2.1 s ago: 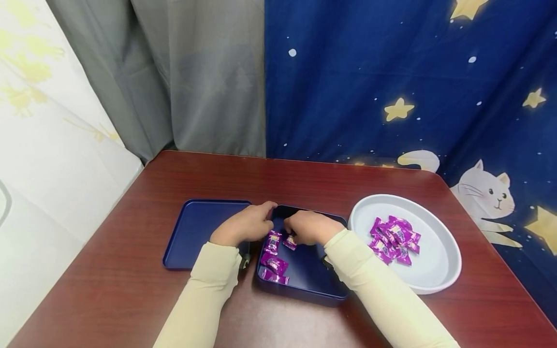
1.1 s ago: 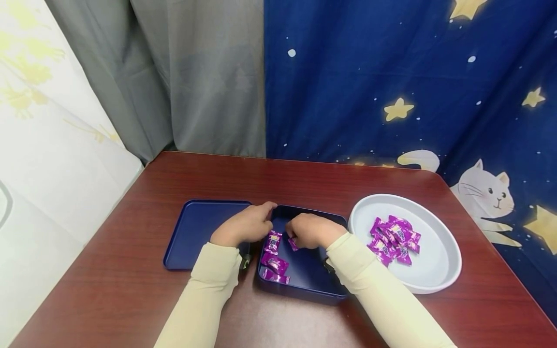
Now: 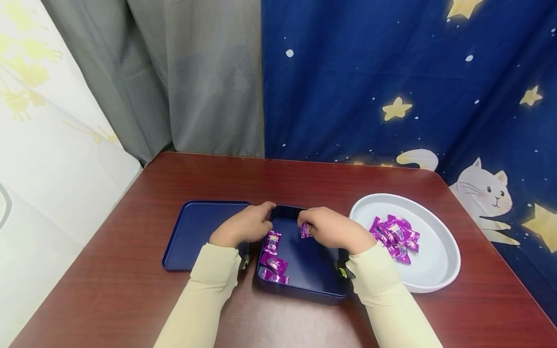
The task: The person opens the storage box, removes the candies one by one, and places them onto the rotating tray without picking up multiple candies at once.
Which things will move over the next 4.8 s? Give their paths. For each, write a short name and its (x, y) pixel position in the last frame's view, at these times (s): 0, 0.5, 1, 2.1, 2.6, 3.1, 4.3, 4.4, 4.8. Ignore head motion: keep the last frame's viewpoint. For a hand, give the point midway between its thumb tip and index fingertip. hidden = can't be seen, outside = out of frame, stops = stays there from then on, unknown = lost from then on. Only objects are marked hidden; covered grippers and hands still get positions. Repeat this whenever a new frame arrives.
purple wrapped candy: (305, 231) (322, 223) (363, 212) (390, 223) (392, 219) (392, 217) hidden hidden hidden
right hand: (299, 228) (317, 219) (358, 209) (385, 223) (384, 220) (382, 217) (322, 219) (314, 222) (291, 227)

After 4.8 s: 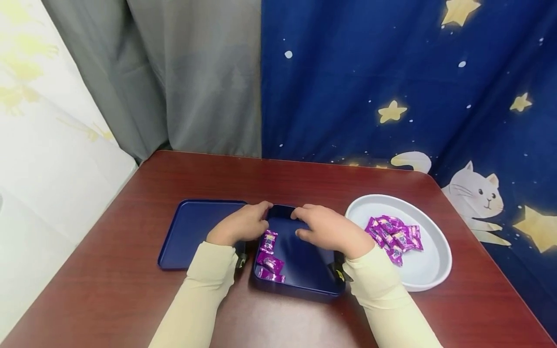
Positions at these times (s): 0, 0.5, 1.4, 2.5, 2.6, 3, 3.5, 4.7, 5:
purple wrapped candy: (269, 242) (269, 242) (268, 250) (281, 241) (282, 240) (289, 239) (309, 228) (372, 217) (384, 219)
right hand: (289, 227) (272, 239) (270, 248) (276, 240) (276, 240) (283, 238) (303, 225) (369, 217) (378, 221)

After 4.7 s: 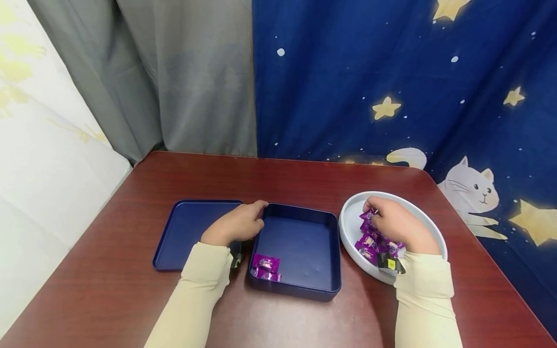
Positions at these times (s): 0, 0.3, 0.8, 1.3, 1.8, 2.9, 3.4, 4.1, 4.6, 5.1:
purple wrapped candy: (368, 215) (379, 217) (382, 217) (381, 216) (381, 216) hidden hidden hidden hidden hidden
right hand: (365, 215) (374, 219) (375, 221) (373, 215) (374, 210) (321, 217) (287, 232) (271, 255) (263, 259) (269, 251)

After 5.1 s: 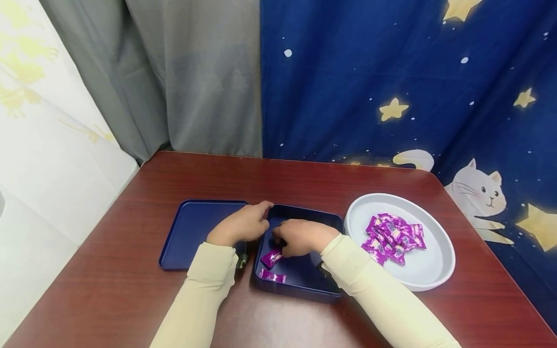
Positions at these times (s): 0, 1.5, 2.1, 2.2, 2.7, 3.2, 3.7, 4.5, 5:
purple wrapped candy: (272, 257) (286, 244) (299, 233) (301, 231) (307, 228) (313, 228) (320, 228) (363, 213) (379, 217)
right hand: (275, 251) (284, 246) (295, 238) (297, 236) (299, 230) (303, 229) (312, 229) (356, 215) (371, 219)

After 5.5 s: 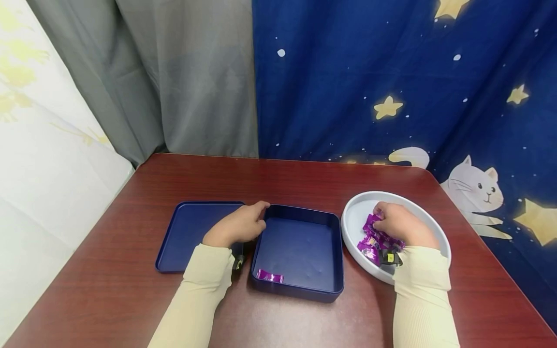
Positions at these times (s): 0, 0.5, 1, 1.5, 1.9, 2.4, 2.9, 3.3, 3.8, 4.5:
right hand: (370, 223) (371, 227) (372, 216) (369, 212) (355, 210) (324, 214) (293, 236) (281, 245) (271, 256) (270, 263)

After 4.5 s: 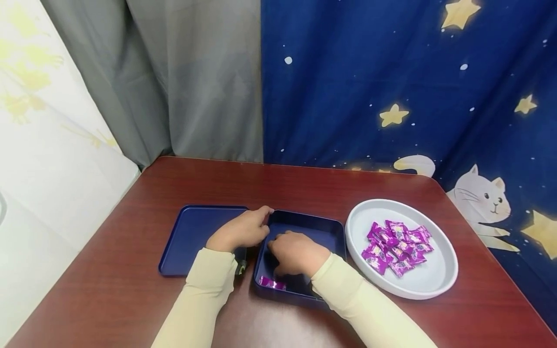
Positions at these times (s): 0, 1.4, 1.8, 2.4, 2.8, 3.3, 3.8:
purple wrapped candy: (273, 283) (277, 282) (280, 257) (283, 256) (282, 255) (291, 242) (322, 227)
right hand: (272, 267) (271, 275) (275, 256) (277, 257) (280, 255) (287, 244) (316, 229)

